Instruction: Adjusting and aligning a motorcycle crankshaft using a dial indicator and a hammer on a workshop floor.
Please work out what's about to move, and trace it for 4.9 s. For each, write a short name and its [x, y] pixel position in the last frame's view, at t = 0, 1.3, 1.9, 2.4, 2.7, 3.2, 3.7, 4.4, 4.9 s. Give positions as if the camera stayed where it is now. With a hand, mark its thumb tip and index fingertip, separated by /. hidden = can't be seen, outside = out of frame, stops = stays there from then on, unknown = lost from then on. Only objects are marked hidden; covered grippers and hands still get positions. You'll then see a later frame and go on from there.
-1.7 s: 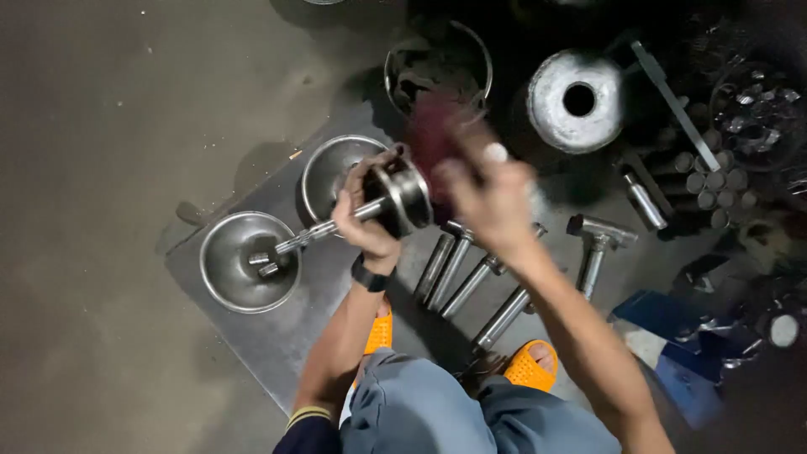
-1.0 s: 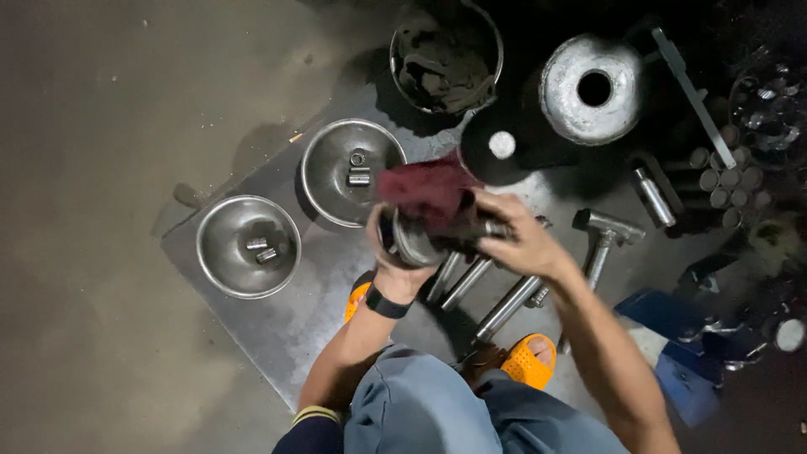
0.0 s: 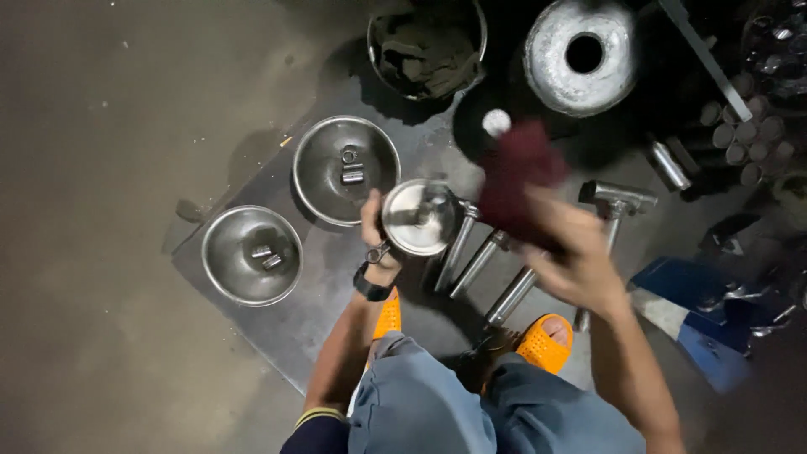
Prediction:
steel crankshaft with connecting rod: [420, 217] [369, 247] [333, 282] [456, 274] [617, 313] [597, 262] [717, 254] outside outside
dark red rag: [521, 180] [472, 140] [443, 25] [458, 48] stops
left hand: [367, 189]/[395, 196] [327, 225]/[337, 235] [297, 263]/[325, 254] [422, 249]/[434, 231] [522, 268]/[536, 236] [554, 269]/[517, 277] [704, 250]/[718, 244] outside outside
right hand: [519, 244]/[520, 212] [499, 153]/[481, 122] [418, 65]/outside [490, 311]/[502, 313] [577, 309]/[590, 330] [601, 270]/[618, 277] outside outside outside

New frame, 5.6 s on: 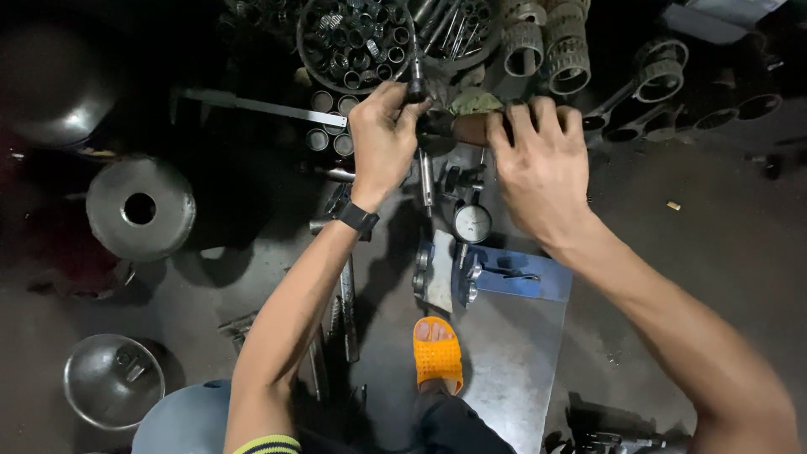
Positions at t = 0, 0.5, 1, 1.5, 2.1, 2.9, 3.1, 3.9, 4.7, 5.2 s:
steel crankshaft with connecting rod: [422, 129] [422, 131] [415, 123] [406, 126] [294, 220] [101, 415] outside outside outside [149, 419]
left hand: [417, 102]/[429, 99] [421, 103]/[427, 102] [404, 113]/[411, 106] [392, 114]/[397, 109] [314, 206]/[297, 206] [57, 394]/[82, 356] outside/[85, 414] outside outside/[76, 444] [42, 444]/[99, 429]
right hand: [520, 141]/[498, 114] [526, 139]/[505, 115] [515, 123]/[491, 96] [517, 119]/[510, 125] [360, 224]/[365, 188] outside outside outside [109, 427]/[86, 432] [200, 350]/[199, 361]

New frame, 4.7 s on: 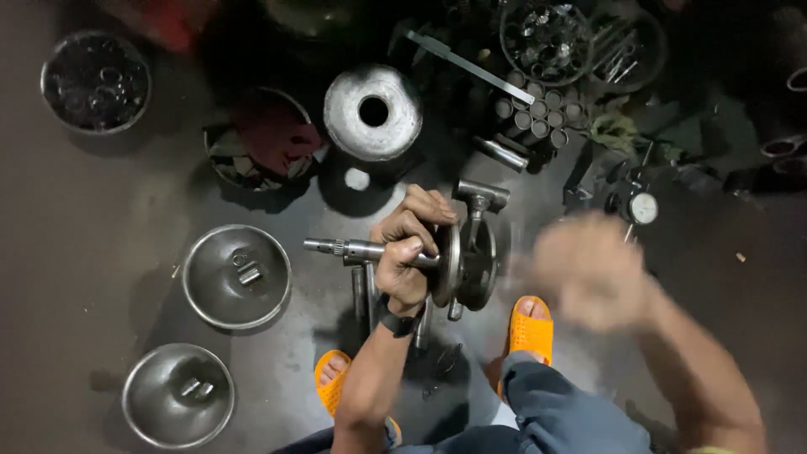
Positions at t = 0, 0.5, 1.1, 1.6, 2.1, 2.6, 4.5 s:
steel crankshaft with connecting rod: [464, 262] [475, 260] [473, 255] [478, 262] [469, 253] [461, 256] [344, 94]
left hand: [417, 246]/[432, 258] [428, 243]/[443, 253] [430, 240]/[441, 250] [440, 245]/[454, 249] [421, 236]/[435, 249] [414, 235]/[430, 250] [409, 250]/[420, 245]
right hand: [508, 238]/[474, 241] [508, 219]/[497, 231] [493, 313]/[466, 307] [534, 194]/[508, 175] [467, 319]/[504, 336] [531, 320]/[541, 328] [368, 96]/[363, 76]

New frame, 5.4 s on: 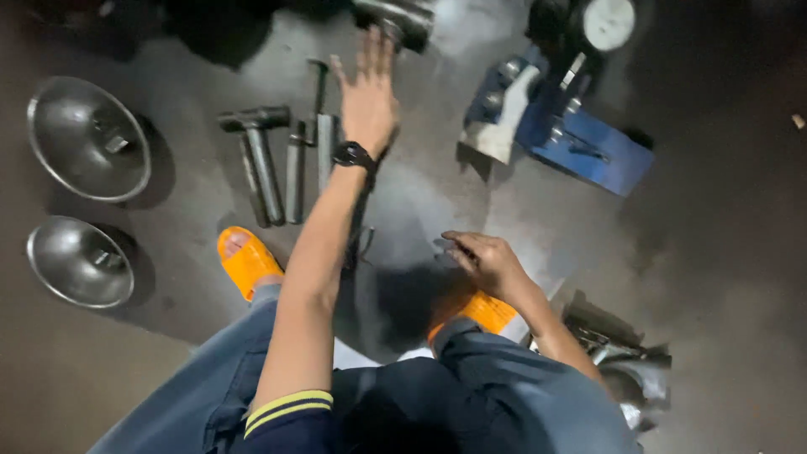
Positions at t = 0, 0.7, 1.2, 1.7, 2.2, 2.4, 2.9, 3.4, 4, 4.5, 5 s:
blue truing stand with rollers: [561, 124] [561, 124] [561, 124] [561, 124] [542, 126] [544, 142] [546, 194] [558, 195] [539, 201] [550, 200] [546, 206]
white flat scraper plate: [502, 116] [502, 116] [502, 116] [502, 116] [503, 108] [509, 130] [512, 179] [517, 174] [421, 169] [446, 137] [445, 136]
metal pliers: [358, 250] [360, 250] [323, 175] [265, 119] [241, 127] stops
left hand: [390, 98]/[388, 38] [366, 266]/[345, 237] [350, 190]/[324, 171] [295, 120]/[262, 103] [520, 109]/[533, 46] [526, 127]/[546, 80] [523, 196]/[535, 144] [515, 224]/[470, 160] [378, 206]/[393, 142] [412, 147]/[436, 124] [274, 146]/[276, 125]
right hand: [451, 253]/[445, 238] [451, 247]/[444, 242] [492, 248]/[486, 244] [572, 254]/[582, 248] [566, 179]/[596, 117] [571, 194]/[602, 135] [567, 241]/[592, 190] [587, 220]/[590, 222] [541, 204]/[533, 209] [533, 213]/[540, 228] [589, 204]/[573, 215]

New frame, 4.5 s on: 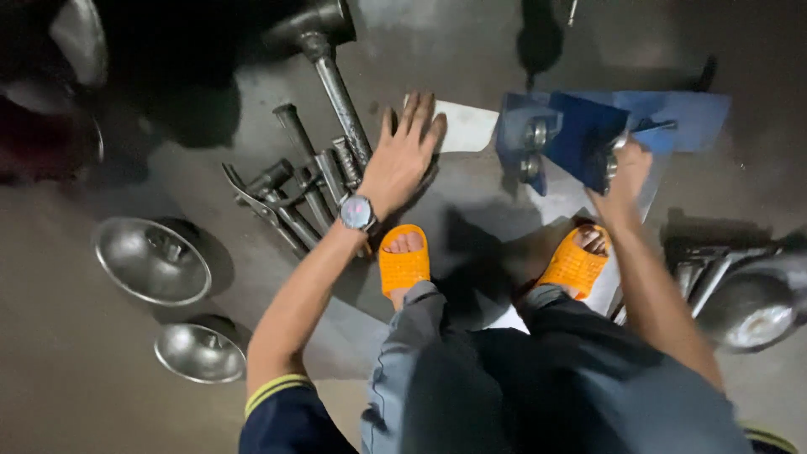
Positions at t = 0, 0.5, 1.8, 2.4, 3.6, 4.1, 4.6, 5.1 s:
steel crankshaft with connecting rod: hidden hidden hidden [597, 183] [535, 135] [543, 138] stops
blue truing stand with rollers: [605, 129] [604, 136] [608, 128] [729, 184] [619, 117] stops
left hand: [425, 148]/[440, 114] [294, 221]/[286, 203] unknown
right hand: [589, 157]/[604, 169] [658, 117]/[641, 136] [707, 161]/[693, 143] outside/[754, 178] [579, 146]/[588, 88] [565, 135]/[589, 80] [558, 141]/[567, 84] [554, 140]/[557, 85]

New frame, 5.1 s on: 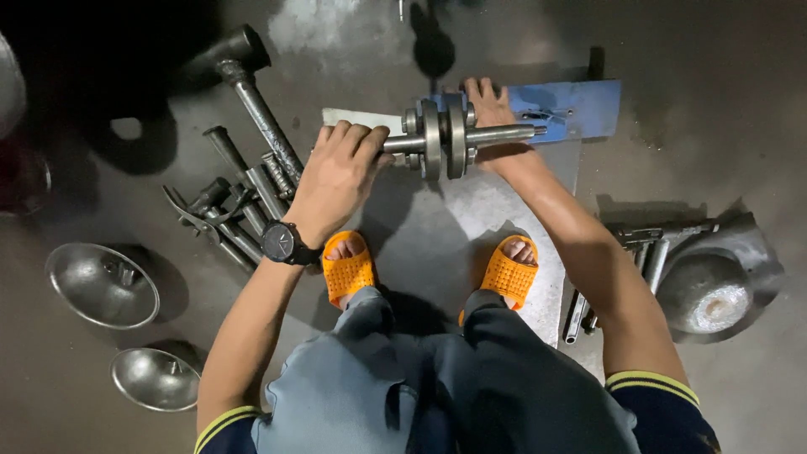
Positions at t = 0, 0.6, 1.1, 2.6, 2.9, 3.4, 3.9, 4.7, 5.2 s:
left hand: [387, 155]/[382, 134] [386, 156]/[382, 137] [390, 152]/[381, 137] [392, 212]/[387, 189] [423, 185]/[403, 150] [431, 189]/[414, 153] [400, 208]/[399, 195] [410, 217]/[412, 209] [414, 214]/[413, 211]
right hand: [461, 140]/[451, 90] [462, 142]/[451, 89] [470, 151]/[457, 91] [535, 119]/[546, 106] [518, 125]/[525, 140] [509, 147]/[512, 132] [514, 149]/[522, 124] [512, 136]/[513, 142] [513, 136]/[508, 138]

